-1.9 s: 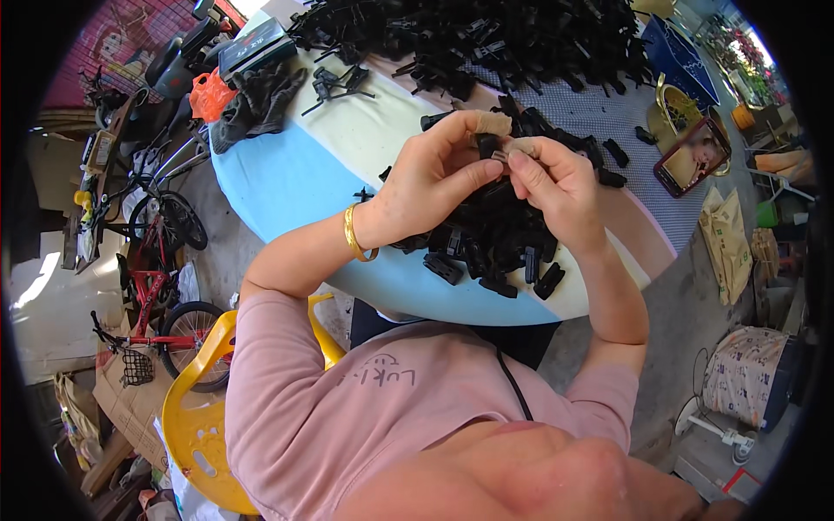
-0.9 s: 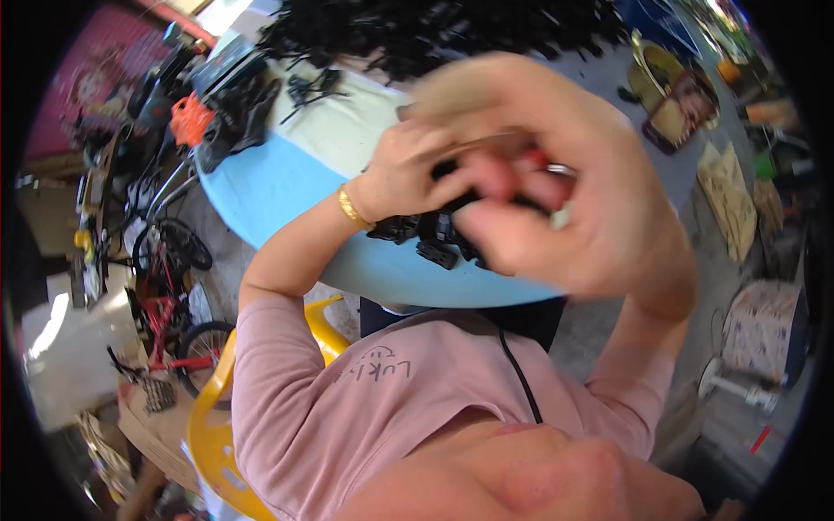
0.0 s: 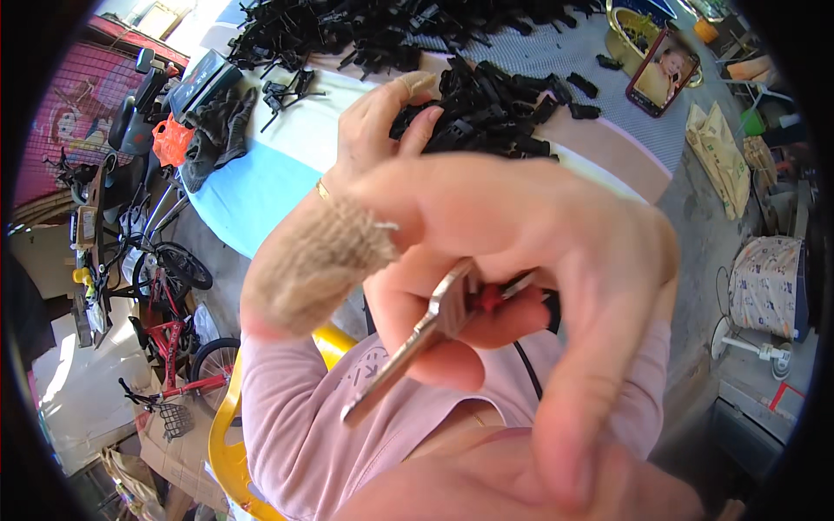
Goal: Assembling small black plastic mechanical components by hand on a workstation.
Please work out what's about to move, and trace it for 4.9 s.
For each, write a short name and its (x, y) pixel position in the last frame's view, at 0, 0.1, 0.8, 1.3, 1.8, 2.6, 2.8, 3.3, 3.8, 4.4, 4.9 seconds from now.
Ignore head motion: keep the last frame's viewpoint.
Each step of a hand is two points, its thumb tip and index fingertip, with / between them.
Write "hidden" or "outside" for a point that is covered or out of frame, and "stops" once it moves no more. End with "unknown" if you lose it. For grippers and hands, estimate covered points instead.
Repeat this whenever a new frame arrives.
metal keys with blue tag: (440, 317) (413, 324) (411, 431) (521, 122) (503, 109) (474, 91) (458, 23) (464, 79) (454, 93) (447, 99) (457, 98)
black plastic part: hidden hidden hidden hidden hidden (337, 71) (332, 46) (423, 82) (420, 83) (419, 96) (421, 117)
left hand: (433, 110)/(423, 82) (432, 110)/(425, 82) (424, 101)/(421, 73) (272, 59)/(256, 61) (299, 73)/(275, 74) (336, 75)/(331, 63) (341, 54)/(338, 33) (397, 70)/(417, 47) (432, 99)/(427, 60) (427, 111)/(419, 76) (444, 129)/(426, 52)
right hand: (513, 471)/(275, 278) (543, 484)/(276, 309) (666, 448)/(259, 374) (503, 144)/(469, 101) (339, 328)/(374, 267) (512, 123)/(492, 101) (470, 30)/(460, 17) (447, 82)/(450, 70) (452, 83)/(443, 83) (442, 96)/(436, 101) (441, 120)/(441, 96)

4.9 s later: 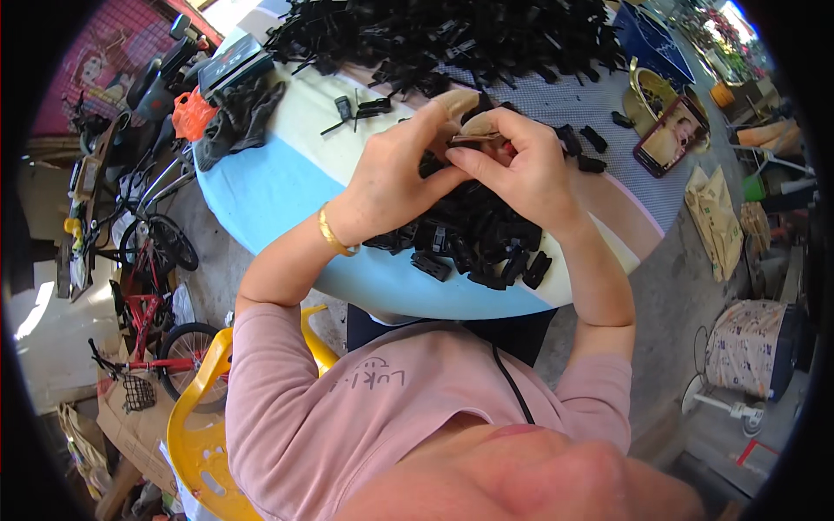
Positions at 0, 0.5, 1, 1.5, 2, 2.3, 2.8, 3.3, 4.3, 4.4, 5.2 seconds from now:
metal keys with blue tag: (480, 139) (494, 143) (470, 135) (468, 141) (499, 135) (477, 143) (506, 126) (468, 136) (494, 129) (507, 135) (515, 131)
black plastic part: (443, 151) (464, 158) (460, 126) (441, 144) hidden hidden hidden hidden hidden hidden hidden
black plastic part: (373, 107) (373, 107) (373, 107) (373, 107) (376, 106) (383, 79) (467, 140) (457, 127) (431, 114) (435, 118) (466, 145)
left hand: (462, 166)/(462, 92) (459, 168)/(464, 148) (458, 145)/(461, 110) (459, 150)/(456, 126) (376, 104)/(384, 78) (394, 89)/(397, 52) (470, 165)/(473, 106) (460, 147)/(455, 109) (428, 107)/(441, 82) (419, 99)/(447, 86) (454, 139)/(469, 107)
right hand: (460, 157)/(465, 135) (478, 155)/(470, 134) (474, 136)/(474, 142) (471, 143)/(467, 152) (479, 139)/(481, 134) (462, 157)/(467, 129) (475, 133)/(487, 116) (475, 134)/(470, 142) (468, 139)/(474, 125) (473, 135)/(488, 122) (477, 145)/(494, 121)

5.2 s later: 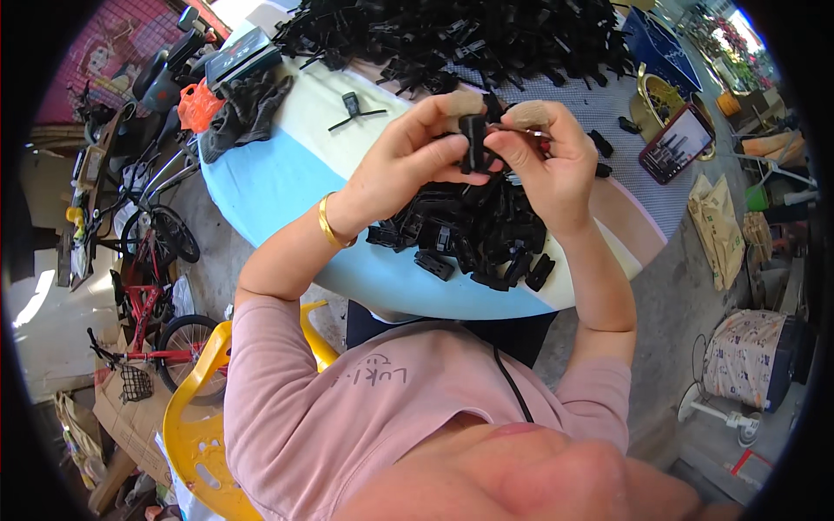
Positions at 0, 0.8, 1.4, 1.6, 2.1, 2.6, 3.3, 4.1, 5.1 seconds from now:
metal keys with blue tag: (524, 132) (481, 146) (514, 176) (522, 172) (458, 156) (455, 168) (479, 131) (476, 145) (485, 136)
black plastic part: (476, 143) (457, 125) (459, 138) hidden hidden hidden hidden hidden hidden
black plastic part: hidden hidden hidden hidden (438, 115) (438, 108) (466, 120) (459, 132) (459, 128)
left hand: (463, 137)/(479, 106) (462, 143)/(465, 103) (461, 152)/(472, 90) (421, 107)/(428, 72) (441, 120)/(449, 102) (454, 123)/(461, 101) (462, 138)/(463, 101) (463, 149)/(462, 125) (472, 153)/(474, 111)
right hand: (486, 145)/(504, 121) (483, 137)/(467, 138) (501, 121)/(488, 120) (501, 111)/(493, 109) (468, 155)/(475, 136) (459, 172)/(466, 157) (486, 131)/(478, 136) (475, 140)/(467, 160) (485, 130)/(475, 132)

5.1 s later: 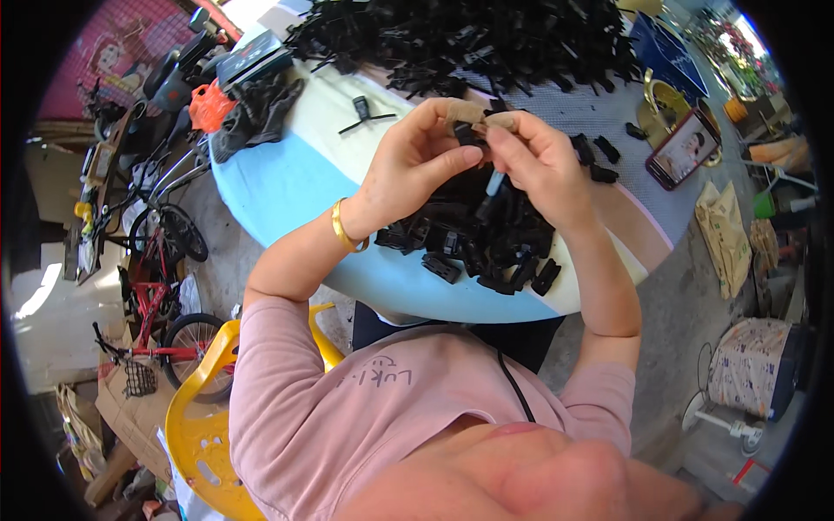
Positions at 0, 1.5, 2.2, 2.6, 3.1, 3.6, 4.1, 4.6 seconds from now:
metal keys with blue tag: (490, 141) (487, 135) (481, 161) (496, 138) (474, 148) (475, 157) (469, 155) (469, 151)
black plastic part: (362, 108) (386, 85) (462, 132) (464, 139) (462, 135) (458, 143) (451, 144) (445, 149)
left hand: (478, 158)/(479, 116) (394, 86)/(395, 62) (461, 144)/(473, 113) (471, 165)/(473, 116) (468, 159)/(472, 112) (473, 165)/(471, 126) (471, 167)/(460, 129) (466, 166)/(466, 133)
right hand: (490, 135)/(481, 137) (477, 145)/(483, 126) (470, 171)/(482, 157) (482, 144)/(479, 135) (481, 147)/(471, 145) (483, 155)/(475, 153) (481, 154)/(478, 148) (480, 148)/(470, 144)

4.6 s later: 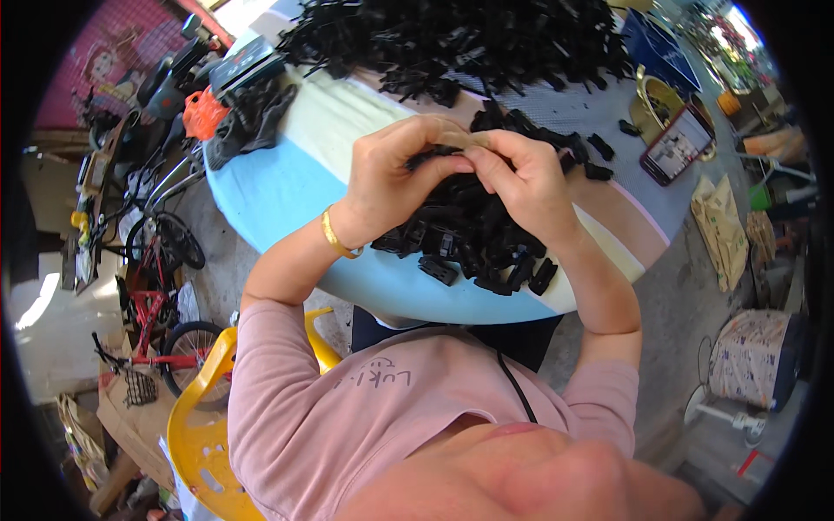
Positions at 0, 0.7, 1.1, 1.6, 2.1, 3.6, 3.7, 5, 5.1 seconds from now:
metal keys with blue tag: (464, 152) (520, 137) (494, 161) (476, 148) (473, 153) (465, 158) (463, 162) (468, 149) (475, 150)
black plastic part: (440, 151) (488, 166) (462, 161) (470, 138) (460, 144) hidden hidden hidden hidden
black plastic part: hidden hidden hidden hidden hidden (444, 128) (446, 130) (448, 141) (451, 145)
left hand: (461, 168)/(461, 135) (437, 218)/(468, 111) (461, 181)/(458, 162) (460, 154)/(465, 123) (470, 164)/(466, 131) (436, 120)/(445, 98) (436, 122)/(444, 98) (463, 156)/(461, 131) (471, 157)/(467, 133)
right hand: (475, 149)/(465, 146) (493, 153)/(493, 138) (474, 170)/(482, 147) (488, 145)/(486, 148) (484, 152)/(480, 157) (475, 160)/(482, 148) (472, 166)/(479, 158) (476, 149)/(464, 157) (479, 150)/(467, 155)

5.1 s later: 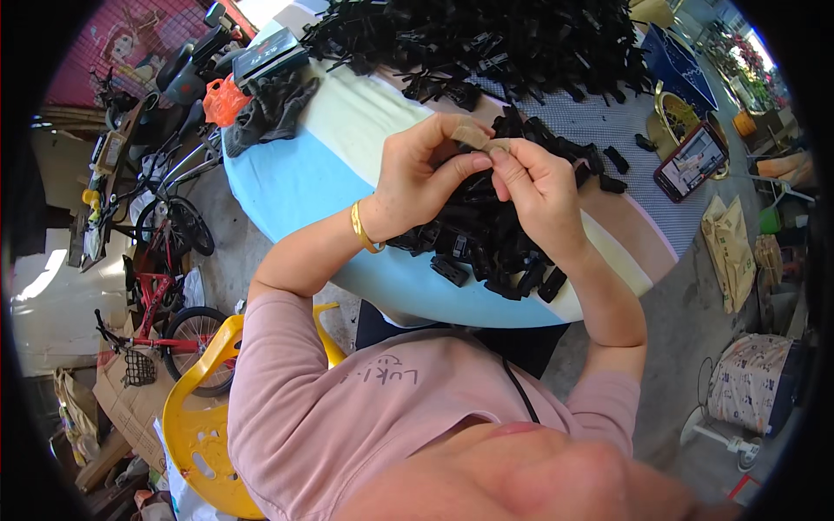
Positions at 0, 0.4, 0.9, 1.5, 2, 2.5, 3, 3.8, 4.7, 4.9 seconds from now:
metal keys with blue tag: (490, 154) (494, 155) (521, 163) (488, 147) (485, 150) (549, 170) (533, 126) (490, 152) (500, 134) (491, 140)
black plastic part: (467, 147) (447, 171) (480, 179) (479, 137) (463, 151) (488, 176) (488, 176) hidden hidden hidden
black plastic part: hidden hidden hidden hidden hidden hidden (428, 79) (459, 126) (473, 126) (477, 126)
left hand: (486, 160)/(483, 136) (479, 181)/(479, 107) (463, 194)/(481, 153) (474, 157)/(482, 127) (479, 161)/(474, 137) (433, 94)/(437, 73) (422, 82)/(427, 68) (443, 103)/(466, 97) (474, 148)/(480, 99) (473, 142)/(475, 109)
right hand: (494, 153)/(482, 158) (474, 174)/(485, 153) (495, 183)/(497, 158) (500, 148)/(497, 150) (488, 155)/(483, 161) (539, 109)/(536, 114) (515, 121)/(521, 117) (486, 155)/(496, 139) (506, 136)/(493, 132) (499, 139)/(488, 143)

